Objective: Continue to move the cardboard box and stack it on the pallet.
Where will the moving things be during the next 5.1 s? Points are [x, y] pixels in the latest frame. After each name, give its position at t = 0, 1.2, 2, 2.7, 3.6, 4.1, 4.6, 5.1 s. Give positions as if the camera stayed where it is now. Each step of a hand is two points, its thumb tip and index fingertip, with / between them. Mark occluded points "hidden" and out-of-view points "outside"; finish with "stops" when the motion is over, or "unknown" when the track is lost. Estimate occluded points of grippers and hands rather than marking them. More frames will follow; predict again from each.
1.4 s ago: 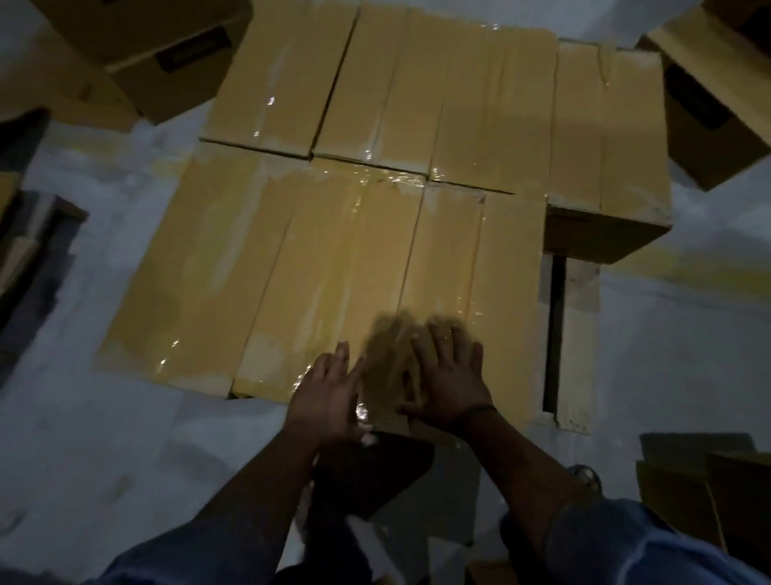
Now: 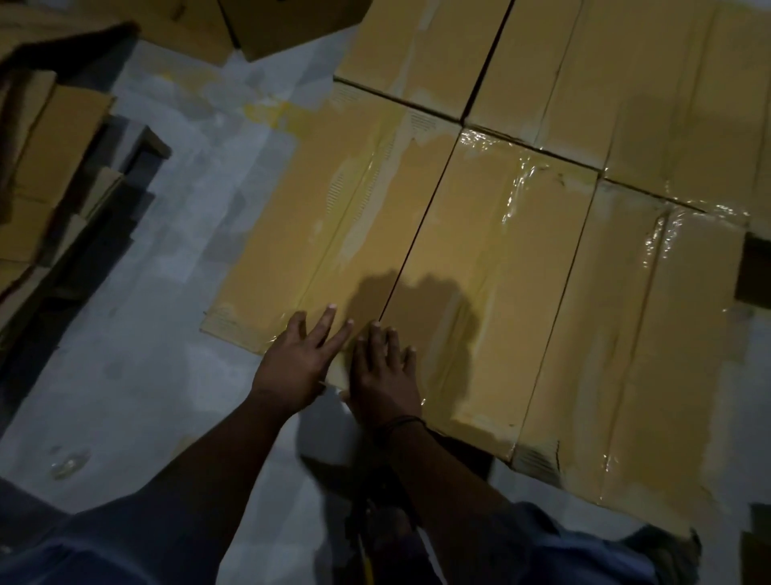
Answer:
left hand: [316, 399]/[344, 324] outside unknown
right hand: [341, 409]/[365, 344] outside unknown

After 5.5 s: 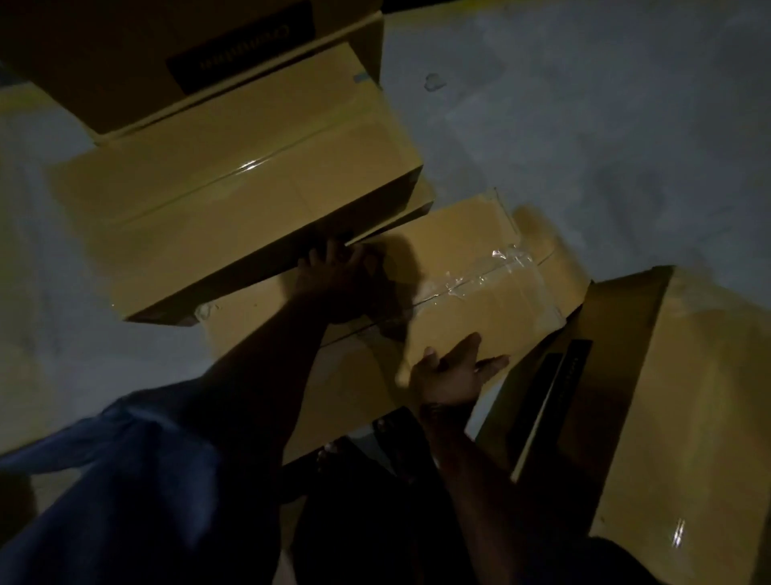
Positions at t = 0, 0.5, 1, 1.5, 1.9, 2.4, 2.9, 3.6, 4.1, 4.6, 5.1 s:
taped brown cardboard box: [394, 312] [412, 294] [439, 268] [66, 329] outside [115, 512] [132, 510] [123, 512] [138, 506] [135, 510] [129, 513]

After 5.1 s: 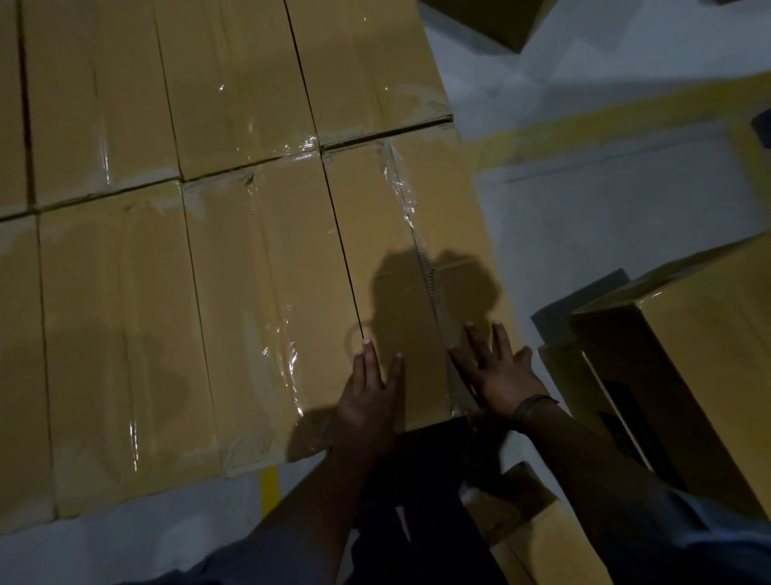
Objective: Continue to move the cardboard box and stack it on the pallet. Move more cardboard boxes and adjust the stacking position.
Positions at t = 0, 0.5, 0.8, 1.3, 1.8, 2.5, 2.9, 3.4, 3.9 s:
taped brown cardboard box: [418, 277] [415, 270] [395, 270] stops
left hand: [395, 420]/[399, 348] [391, 443]/[370, 350] [385, 499]/[350, 390] outside/[691, 106] outside outside outside outside outside
right hand: [473, 410]/[454, 343] [414, 406]/[428, 337] [423, 457]/[449, 360] outside outside outside outside outside outside

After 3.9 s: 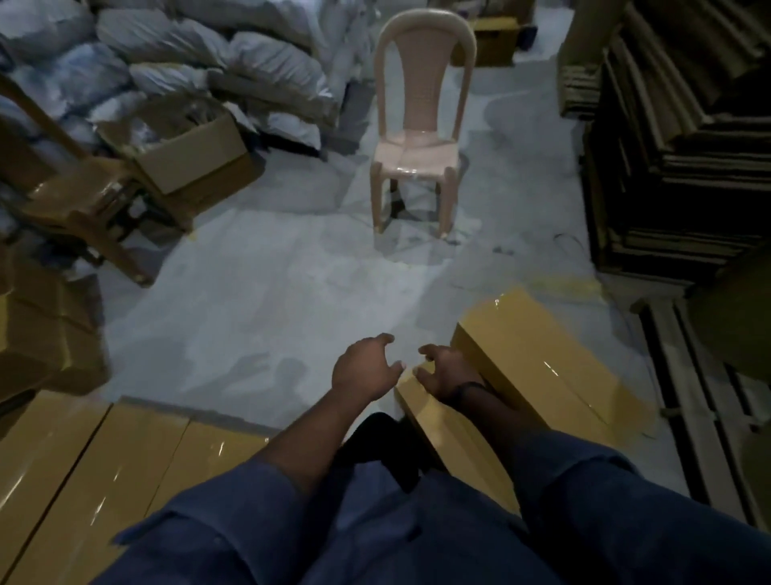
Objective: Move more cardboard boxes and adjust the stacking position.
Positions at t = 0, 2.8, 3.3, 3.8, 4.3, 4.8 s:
taped brown cardboard box: [554, 372] [480, 370] [335, 405] [273, 506] [264, 560] [262, 557]
left hand: [404, 360]/[390, 334] [479, 336]/[509, 368] [332, 357]/[350, 417] [279, 457]/[272, 540] [284, 521]/outside [306, 429]/[313, 484]
right hand: [416, 370]/[422, 351] [482, 364]/[484, 398] [323, 385]/[299, 426] [256, 487]/[227, 524] [249, 525]/[224, 564] [278, 421]/[253, 468]

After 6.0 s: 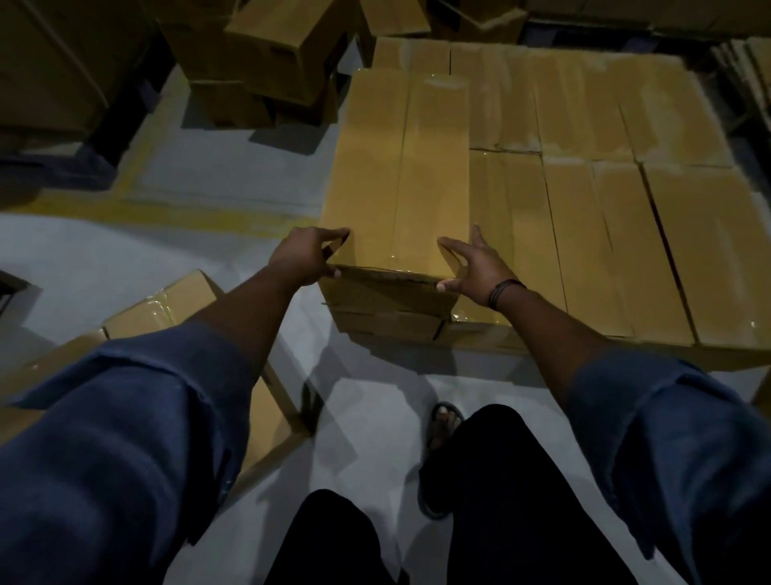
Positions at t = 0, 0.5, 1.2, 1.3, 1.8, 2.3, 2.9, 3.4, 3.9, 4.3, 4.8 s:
taped brown cardboard box: [398, 187] [403, 168] [421, 192] [421, 192] [427, 185] [428, 187] [382, 200] stops
taped brown cardboard box: [187, 320] [187, 320] [187, 320] [187, 320] [187, 320] [187, 320] [187, 320] [187, 320] [201, 379] [211, 370] [206, 387]
left hand: [338, 275]/[344, 225] [339, 222]/[310, 218] [336, 192]/[351, 220] [339, 186]/[357, 219] [337, 168]/[357, 212] [345, 171]/[359, 195] [270, 231]/[279, 251] [154, 383]/[156, 399] [166, 412]/[156, 402] [196, 397]/[162, 381] [175, 399]/[132, 377]
right hand: [441, 288]/[442, 238] [422, 246]/[436, 219] [354, 125]/[364, 109] [351, 119]/[362, 106] [336, 86]/[356, 64] [336, 93]/[350, 71] [268, 177]/[279, 159] [220, 334]/[221, 313] [232, 374]/[221, 359] [244, 367]/[230, 352] [212, 371]/[219, 336]

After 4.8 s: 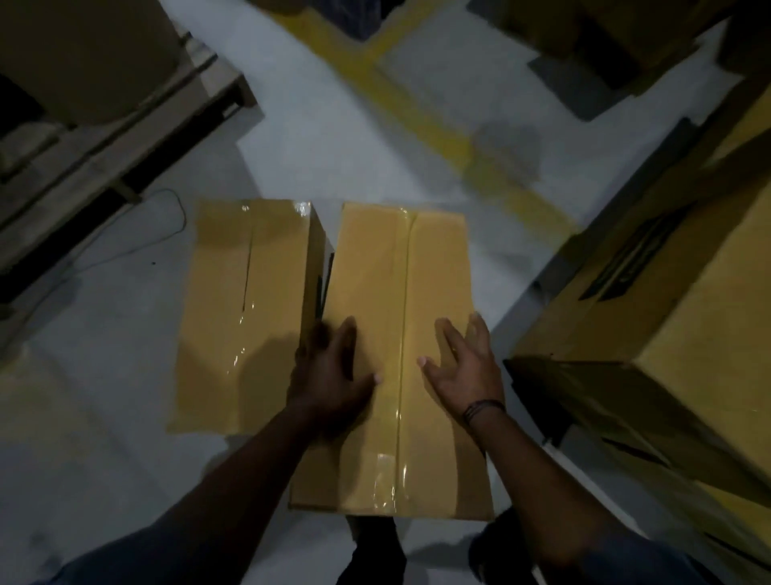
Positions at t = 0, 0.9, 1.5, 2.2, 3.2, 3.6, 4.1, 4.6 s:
taped brown cardboard box: [398, 359] hidden outside outside outside outside outside outside

